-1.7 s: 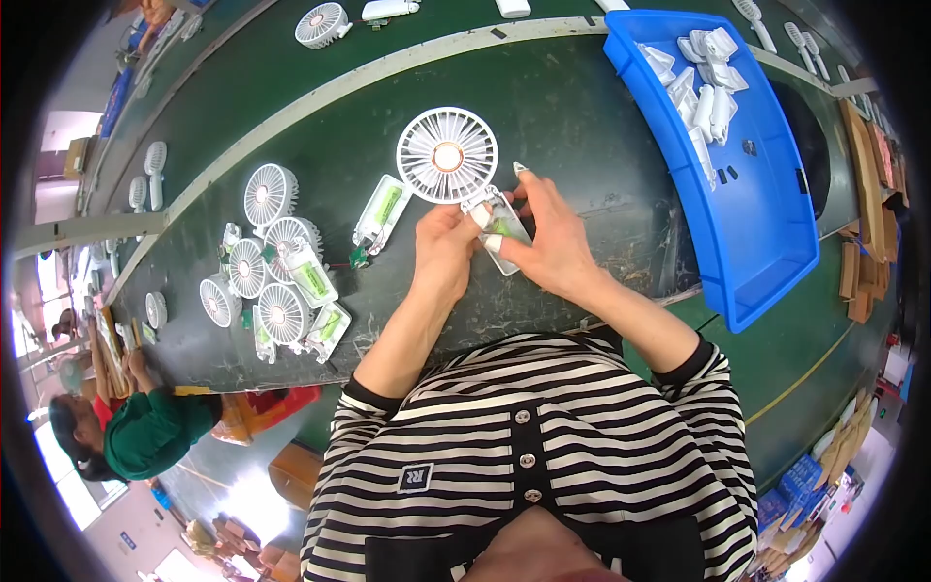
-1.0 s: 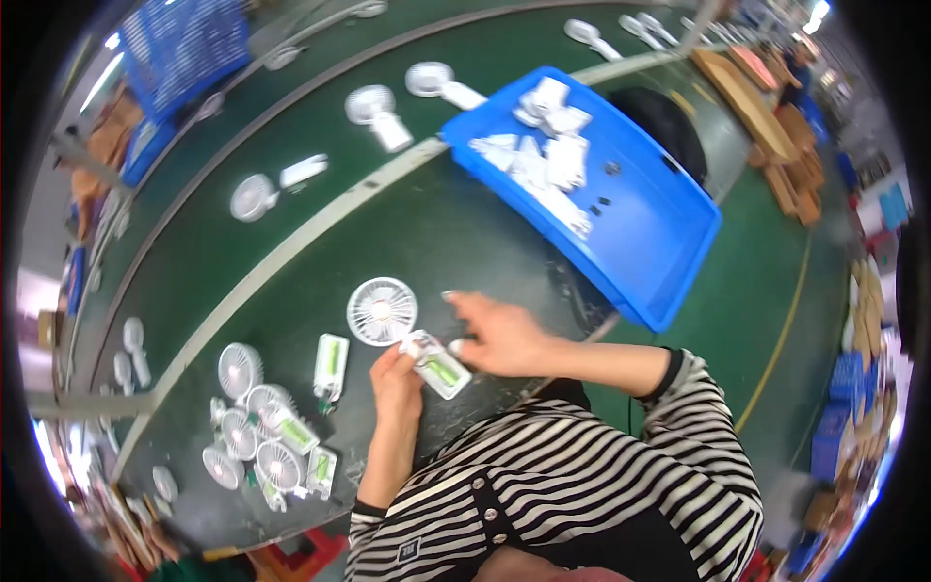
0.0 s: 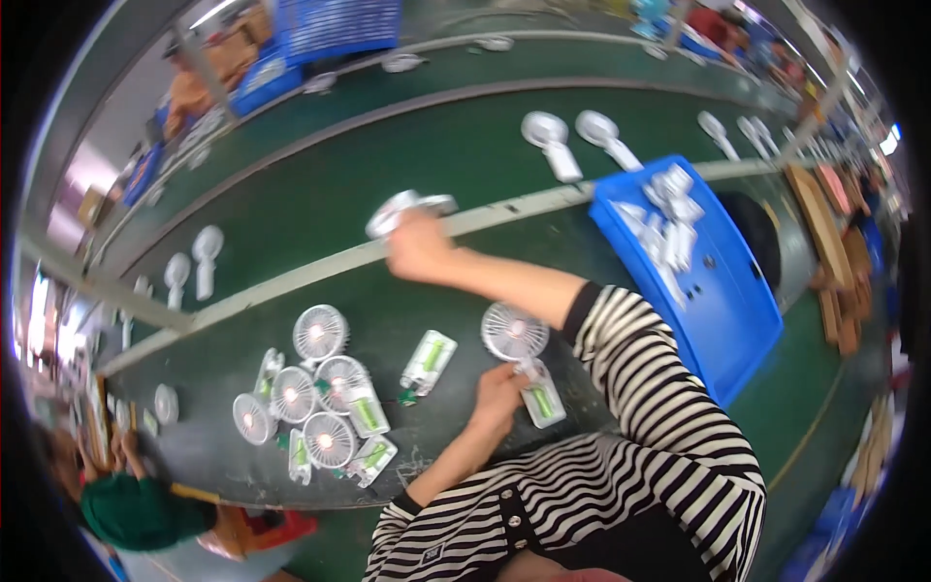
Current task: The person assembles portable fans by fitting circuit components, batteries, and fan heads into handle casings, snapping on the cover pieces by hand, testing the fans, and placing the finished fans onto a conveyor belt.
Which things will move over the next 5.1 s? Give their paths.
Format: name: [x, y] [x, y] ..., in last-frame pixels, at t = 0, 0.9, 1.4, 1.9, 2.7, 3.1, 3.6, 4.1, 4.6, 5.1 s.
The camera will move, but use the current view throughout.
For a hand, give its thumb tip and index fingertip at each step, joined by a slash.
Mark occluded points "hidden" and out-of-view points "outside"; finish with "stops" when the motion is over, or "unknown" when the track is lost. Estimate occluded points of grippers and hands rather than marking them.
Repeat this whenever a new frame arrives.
white fan with open handle: [404, 212] [384, 327] stops
white handle cover: hidden [681, 222] [677, 237] [636, 329] [551, 386] [545, 386] [543, 387] [543, 390] [549, 394] [551, 397]
left hand: [530, 374]/[536, 366] [517, 367]/[524, 365] [517, 375]/[522, 370] [529, 373]/[535, 370] [513, 354]/[538, 361] [512, 354]/[538, 361] [511, 353]/[539, 361] [538, 360]/[545, 363] [534, 364]/[540, 363] [536, 369]/[544, 364]
right hand: [397, 254]/[403, 251] [686, 248]/[675, 229] [670, 258]/[672, 227] [635, 356]/[643, 304] [562, 406]/[562, 360] [553, 407]/[553, 361] [552, 406]/[552, 363] [547, 409]/[551, 362] [559, 409]/[564, 400] [550, 407]/[548, 406]

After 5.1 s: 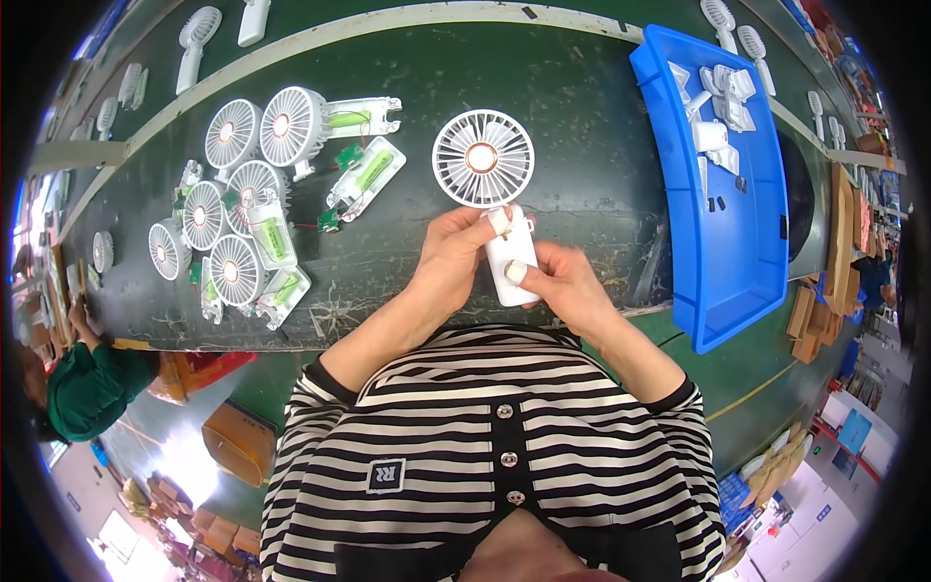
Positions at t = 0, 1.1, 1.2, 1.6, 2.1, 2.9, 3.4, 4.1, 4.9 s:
white handheld fan: [493, 192] [498, 190] [498, 190] [492, 176] [485, 158] outside outside stops
white handle cover: [512, 259] [525, 253] [524, 253] [519, 236] [511, 217] outside [598, 2] stops
white handheld fan: [131, 86] [131, 86] [131, 86] [131, 86] [131, 86] [131, 86] [185, 39] outside [624, 203]
left hand: [504, 214]/[516, 211] [513, 215]/[530, 204] [513, 213]/[529, 205] [509, 195]/[521, 189] [510, 193]/[517, 180] [428, 288]/[442, 253] [192, 55]/[189, 66] [195, 21]/[218, 16] [504, 291]/[514, 232]
right hand: [508, 269]/[506, 265] [507, 261]/[506, 244] [505, 259]/[505, 245] [501, 243]/[501, 228] [501, 226]/[495, 210] outside [447, 107]/[462, 65] [440, 87]/[448, 68] [609, 195]/[614, 151]

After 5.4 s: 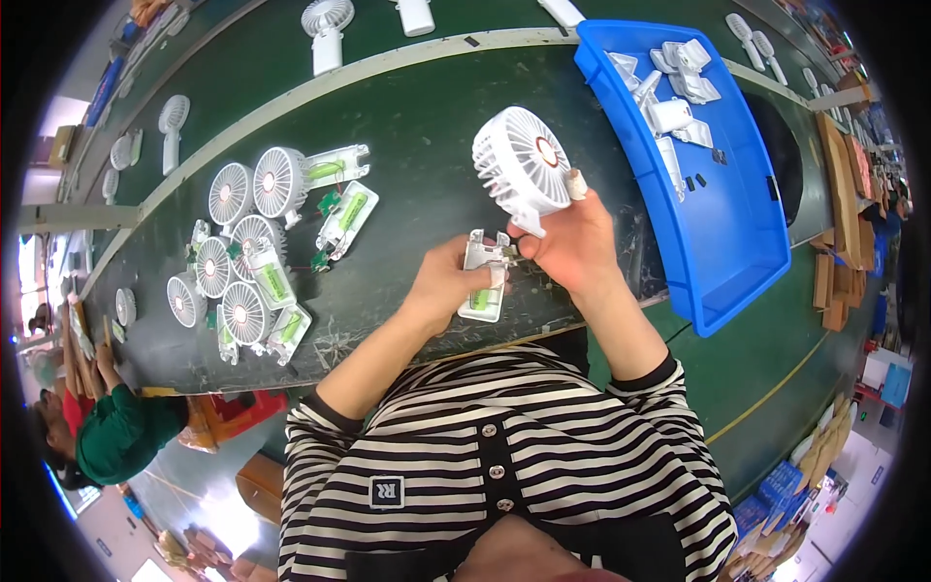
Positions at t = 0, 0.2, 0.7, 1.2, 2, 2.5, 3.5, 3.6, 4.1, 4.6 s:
white handheld fan: [514, 192] [502, 213] [463, 219] [461, 211] [443, 216] [452, 229] [449, 223] [438, 213] [443, 201] [450, 209]
left hand: [501, 278]/[496, 249] [473, 262]/[490, 246] [487, 265]/[486, 240] [477, 243]/[480, 237] [448, 224]/[470, 232] [471, 241]/[485, 253] [459, 233]/[484, 244] [448, 223]/[477, 228] [452, 218]/[470, 213] [449, 210]/[473, 214]
right hand: [584, 177]/[520, 167] [578, 191]/[520, 189] [500, 211]/[496, 175] [496, 205]/[482, 166] [473, 248]/[462, 230] [478, 259]/[455, 245] [477, 261]/[474, 248] [482, 259]/[478, 252] [490, 252]/[488, 248] [503, 229]/[492, 216]

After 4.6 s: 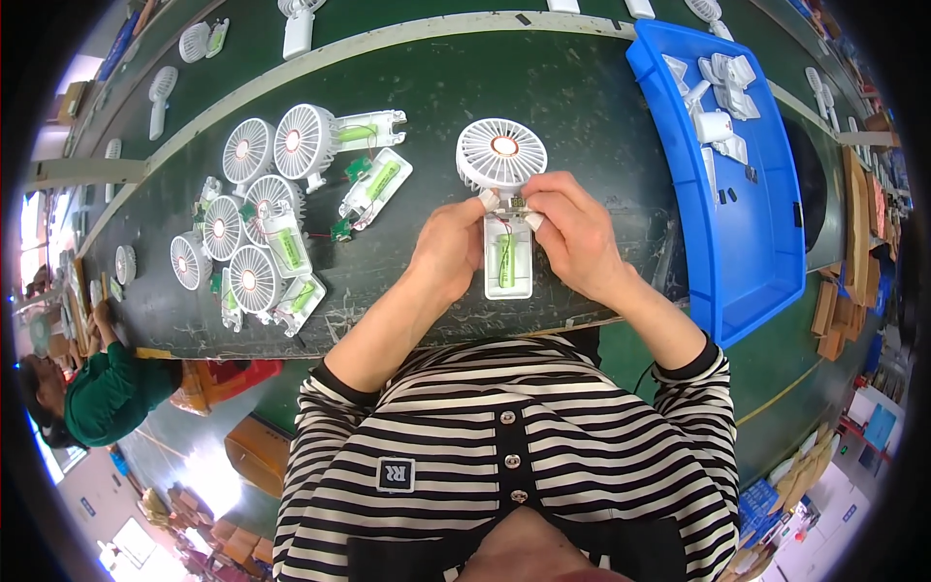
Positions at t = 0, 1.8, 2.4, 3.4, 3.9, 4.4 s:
white handheld fan: [503, 194] [506, 198] [505, 197] [499, 188] [482, 172] [484, 170]
left hand: [487, 191]/[511, 197] [488, 211]/[506, 213] [502, 223]/[511, 220] [504, 211]/[513, 208] [498, 203]/[504, 191] [499, 204]/[503, 193]
right hand: [543, 218]/[535, 204] [535, 234]/[527, 220] [526, 244]/[524, 230] [532, 232]/[528, 211] [501, 228]/[517, 176] [500, 221]/[520, 167]

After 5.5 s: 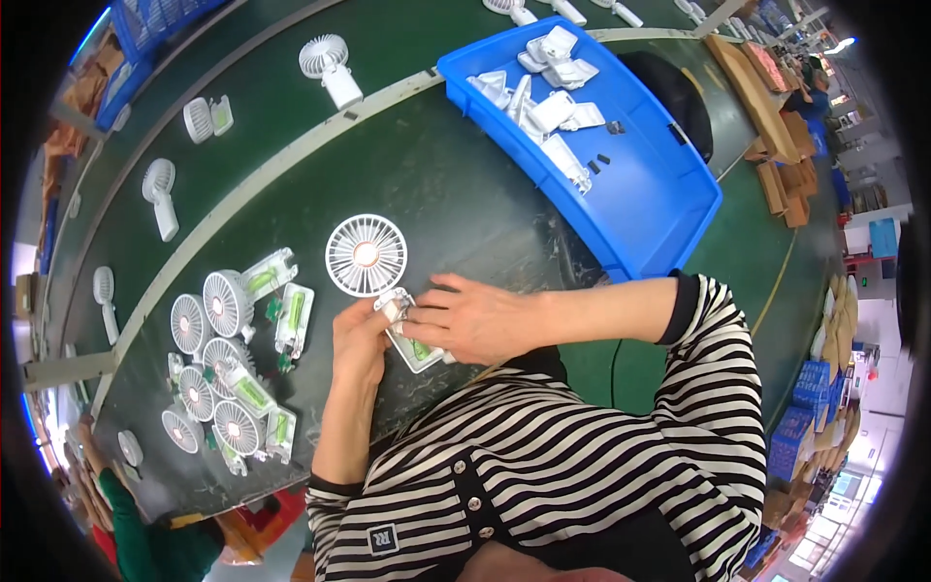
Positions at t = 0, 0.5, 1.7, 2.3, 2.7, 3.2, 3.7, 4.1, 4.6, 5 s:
white handheld fan: [381, 282] [379, 287] [368, 299] [356, 299] [358, 298] [361, 295] [361, 296] [357, 294] stops
white handle cover: [551, 112] [547, 114] [451, 293] [410, 327] stops
left hand: [395, 303]/[400, 294] [386, 307]/[394, 299] [402, 304]/[411, 298] [374, 291]/[402, 289] [375, 291]/[404, 289] [404, 297]/[416, 293] [402, 294]/[416, 293] [391, 294]/[403, 289] [389, 299]/[402, 285] [414, 307]/[411, 281]
right hand: [448, 344]/[408, 326] [548, 100]/[563, 109] [456, 319]/[458, 266] [430, 346]/[417, 297] [426, 343]/[416, 297] [428, 343]/[416, 295] [428, 341]/[415, 296] [429, 331]/[443, 324] [419, 339]/[427, 332] [418, 334]/[416, 313]

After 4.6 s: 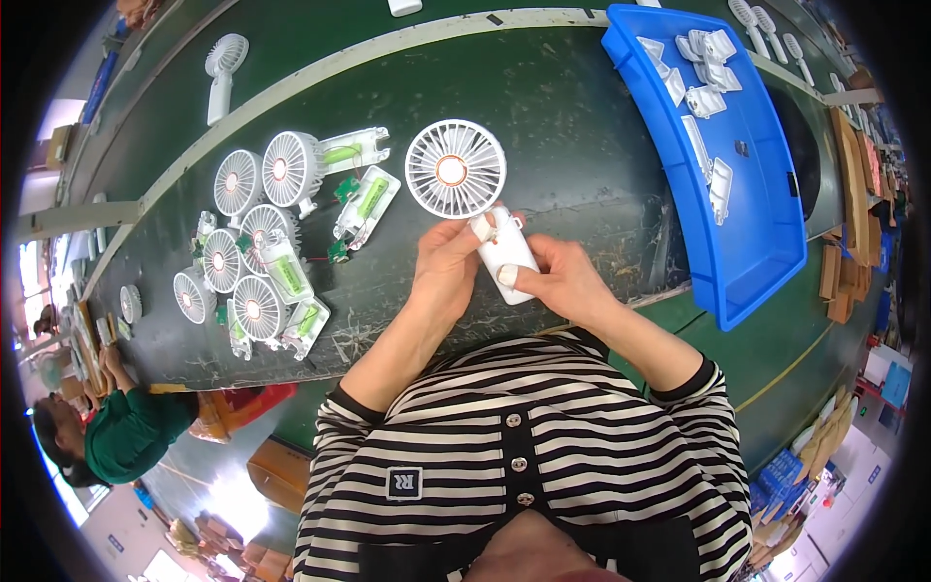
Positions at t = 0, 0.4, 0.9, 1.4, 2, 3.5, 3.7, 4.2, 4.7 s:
white handheld fan: [471, 198] [478, 196] [473, 165] outside outside stops
white handle cover: [508, 259] [515, 253] [511, 221] outside outside stops
white fan with open handle: hidden hidden hidden outside outside [640, 130] [626, 115] [537, 205] [506, 198]
left hand: [488, 219]/[503, 209] [516, 238]/[517, 208] [504, 193]/[508, 178] [494, 197]/[501, 190] [499, 204]/[502, 201] [498, 163]/[521, 144] [518, 198]/[499, 183] [507, 240]/[530, 219] [510, 243]/[512, 218]
right hand: [503, 273]/[509, 267] [502, 267]/[505, 243] [499, 228]/[498, 212] [418, 38]/[424, 12] outside [667, 147]/[659, 114] [667, 126]/[624, 96] [602, 179]/[542, 175] [536, 169]/[519, 155]

